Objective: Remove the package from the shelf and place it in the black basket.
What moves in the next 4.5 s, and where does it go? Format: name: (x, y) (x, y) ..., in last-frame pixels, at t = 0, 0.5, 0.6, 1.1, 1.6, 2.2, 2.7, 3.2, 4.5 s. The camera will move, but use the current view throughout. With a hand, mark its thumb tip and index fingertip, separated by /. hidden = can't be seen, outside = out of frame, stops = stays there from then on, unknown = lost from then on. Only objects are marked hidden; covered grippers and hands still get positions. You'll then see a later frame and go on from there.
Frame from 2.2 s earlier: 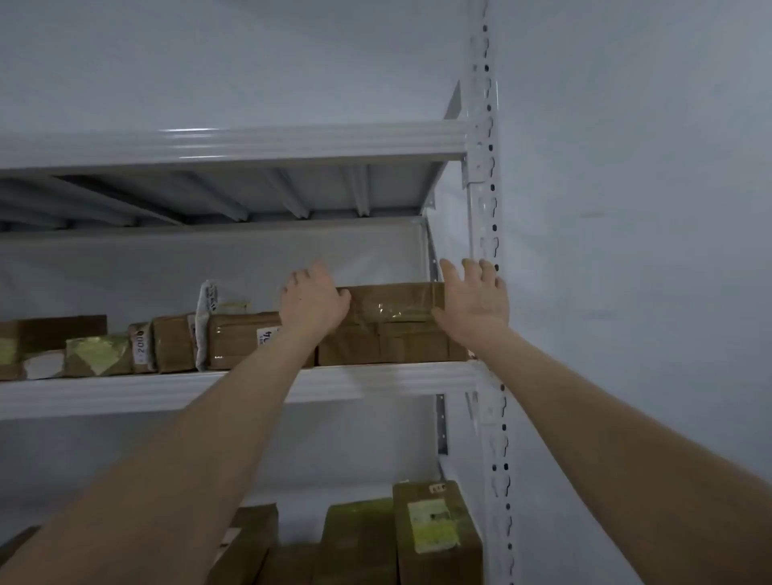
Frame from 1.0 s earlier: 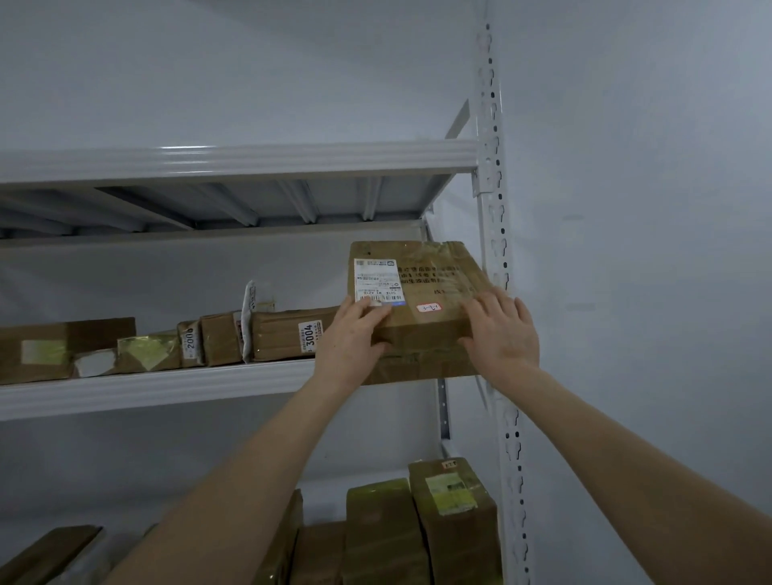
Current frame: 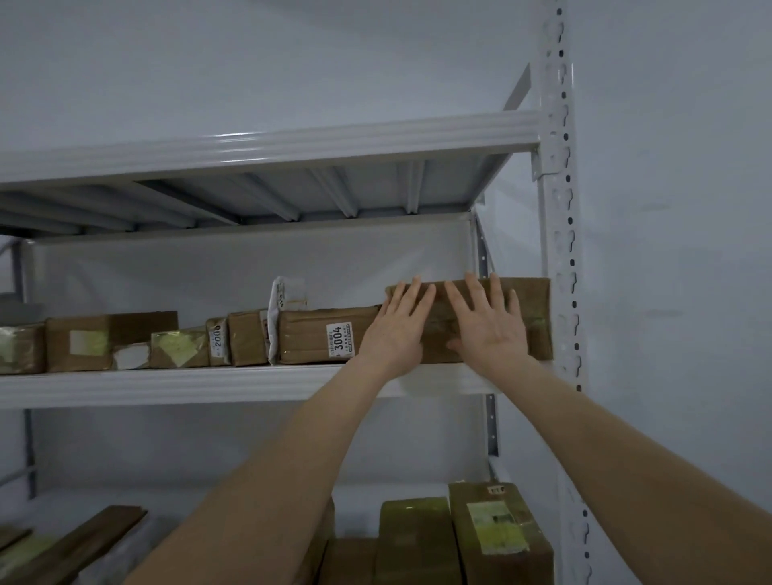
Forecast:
cardboard box labeled 3004: (323, 335) (323, 335) (323, 335) (286, 334) (274, 334) (245, 344) (228, 353) (201, 356) (232, 335)
white padded mailer: (275, 318) (275, 318) (275, 318) (275, 318) (275, 318) (275, 318) (275, 318) (275, 318) (289, 305)
left hand: (412, 335)/(428, 280) (327, 321)/(334, 280) (314, 328)/(317, 285) (300, 339)/(302, 301) (300, 328)/(296, 319) (284, 343)/(279, 330) (279, 365)/(267, 322) (276, 358)/(261, 317) (276, 285)/(270, 305)
right hand: (445, 334)/(450, 273) (395, 324)/(406, 276) (363, 329)/(371, 285) (347, 342)/(354, 303) (352, 349)/(360, 313) (335, 344)/(362, 327) (336, 359)/(376, 319) (333, 354)/(369, 317) (338, 336)/(345, 300)

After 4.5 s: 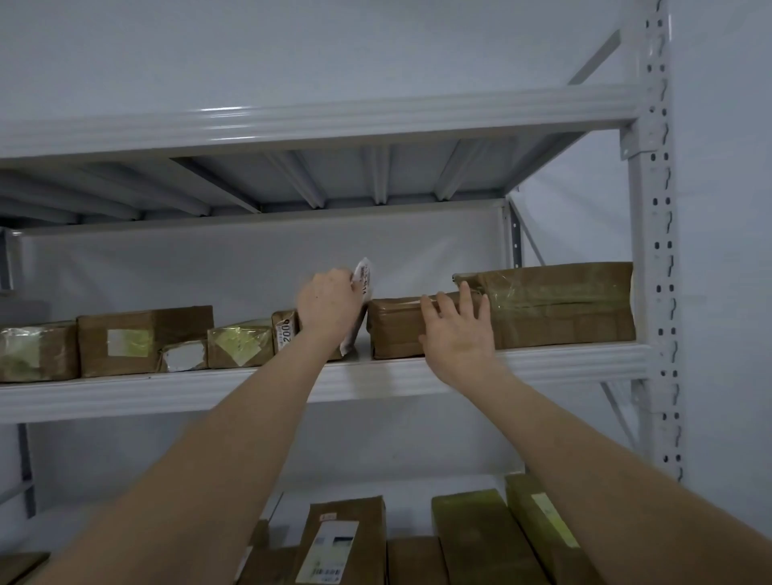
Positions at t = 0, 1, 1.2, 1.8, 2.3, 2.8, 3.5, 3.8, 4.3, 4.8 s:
cardboard box labeled 3004: (413, 327) (436, 326) stops
white padded mailer: (361, 296) (402, 356) (395, 361) (405, 379) (416, 448) (409, 383) (374, 267) (411, 288) (389, 298) (425, 295)
small box with 010 label: (338, 350) (338, 350) (338, 350) (338, 350) (338, 350) (338, 350) (338, 350) (338, 350) (338, 350) (320, 333)
left hand: (353, 274)/(347, 296) (398, 410)/(389, 385) (341, 378)/(309, 358) (342, 393)/(353, 392) (372, 430)/(366, 413) (364, 399)/(363, 400) (293, 309)/(291, 279) (366, 296)/(377, 277) (321, 273)/(329, 254) (293, 308)/(306, 309)
right hand: (424, 328)/(427, 289) (426, 377)/(422, 371) (441, 387)/(434, 370) (481, 386)/(472, 413) (461, 452)/(457, 435) (456, 388)/(458, 377) (402, 259)/(404, 238) (439, 272)/(453, 269) (405, 289)/(398, 280) (311, 308)/(325, 303)

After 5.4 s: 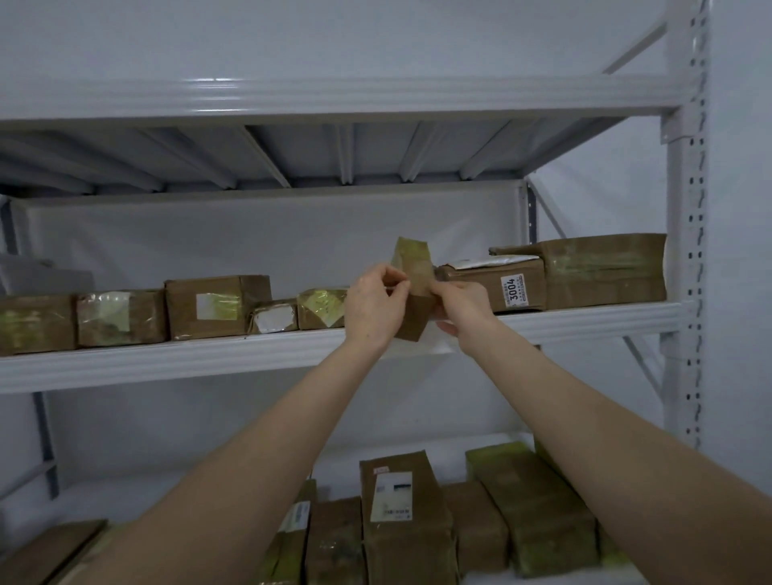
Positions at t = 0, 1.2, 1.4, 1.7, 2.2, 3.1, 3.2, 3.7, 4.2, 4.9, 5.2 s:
small box with 010 label: (413, 288) (454, 380) (449, 392) (429, 420) (372, 503) outside outside outside outside outside outside
left hand: (405, 278)/(405, 277) (438, 411)/(430, 391) (433, 426)/(423, 396) (414, 463)/(402, 421) (356, 577)/(345, 507) outside outside outside outside outside outside
right hand: (426, 285)/(425, 288) (471, 417)/(474, 391) (467, 432)/(473, 398) (457, 455)/(458, 419) (407, 552)/(408, 490) outside outside outside outside outside outside

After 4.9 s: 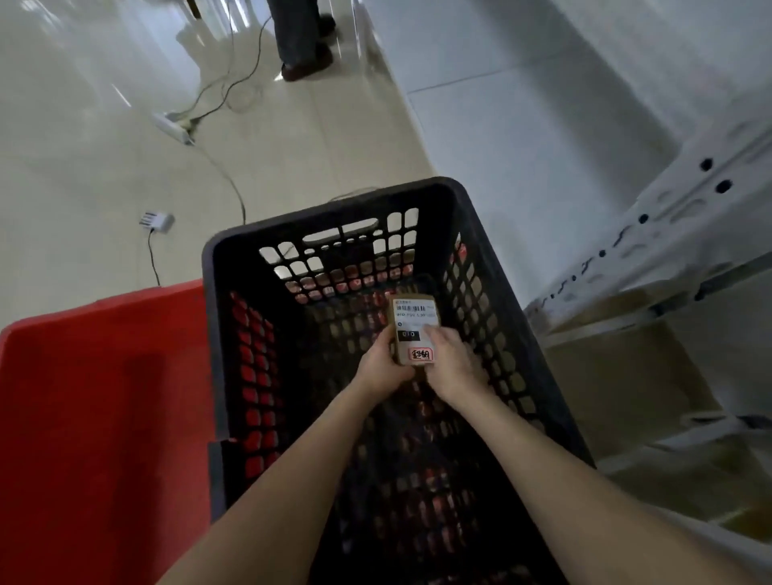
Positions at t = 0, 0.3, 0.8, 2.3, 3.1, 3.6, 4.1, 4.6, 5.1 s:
left hand: (420, 369)/(400, 323) (411, 358)/(391, 312) (379, 409)/(384, 344) unknown
right hand: (426, 363)/(427, 323) (430, 358)/(424, 327) (438, 413)/(429, 352) unknown

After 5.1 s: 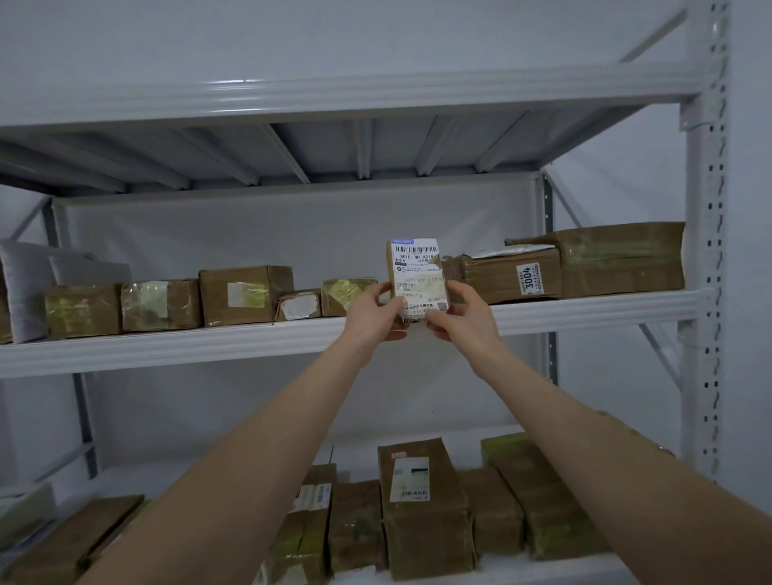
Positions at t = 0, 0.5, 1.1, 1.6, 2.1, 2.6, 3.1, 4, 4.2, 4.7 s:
slim box labeled 2006: (417, 279) (427, 275) (439, 294) stops
small box with yellow tape patch: (344, 296) (344, 296) (355, 296) (360, 294) (358, 286) (366, 293) (373, 295) (389, 289) stops
small flat box with white label: (298, 305) (298, 305) (298, 305) (298, 305) (298, 305) (298, 305) (317, 303) stops
left hand: (399, 300)/(391, 285) (407, 288)/(423, 286) (331, 267)/(323, 263) (336, 269)/(337, 256) (332, 314)/(334, 290) (341, 292)/(341, 268) (293, 278)/(307, 248) (292, 303)/(289, 302) (295, 327)/(293, 319) (244, 276)/(278, 305)
right hand: (427, 315)/(443, 287) (427, 292)/(438, 272) (371, 270)/(379, 259) (375, 275)/(379, 280) (368, 298)/(380, 294) (383, 284)/(388, 261) (377, 283)/(368, 276) (324, 297)/(324, 307) (324, 309)/(331, 304) (364, 323)/(346, 289)

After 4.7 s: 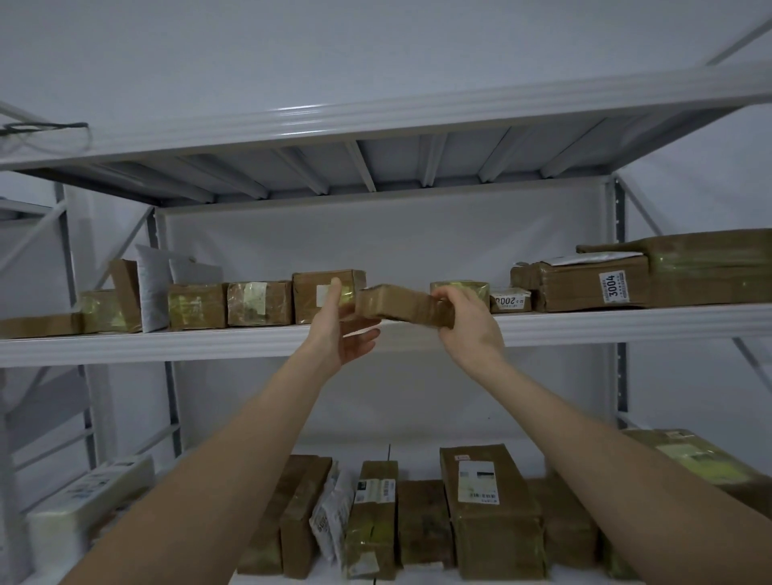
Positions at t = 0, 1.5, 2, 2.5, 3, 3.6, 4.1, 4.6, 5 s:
small flat box with white label: (402, 306) (417, 426) (401, 508) outside outside outside outside outside outside
left hand: (342, 280)/(369, 307) (405, 446)/(391, 413) (392, 548)/(383, 495) outside outside outside outside outside outside
right hand: (449, 327)/(432, 293) (428, 445)/(437, 415) (419, 529)/(425, 492) outside outside outside outside outside outside

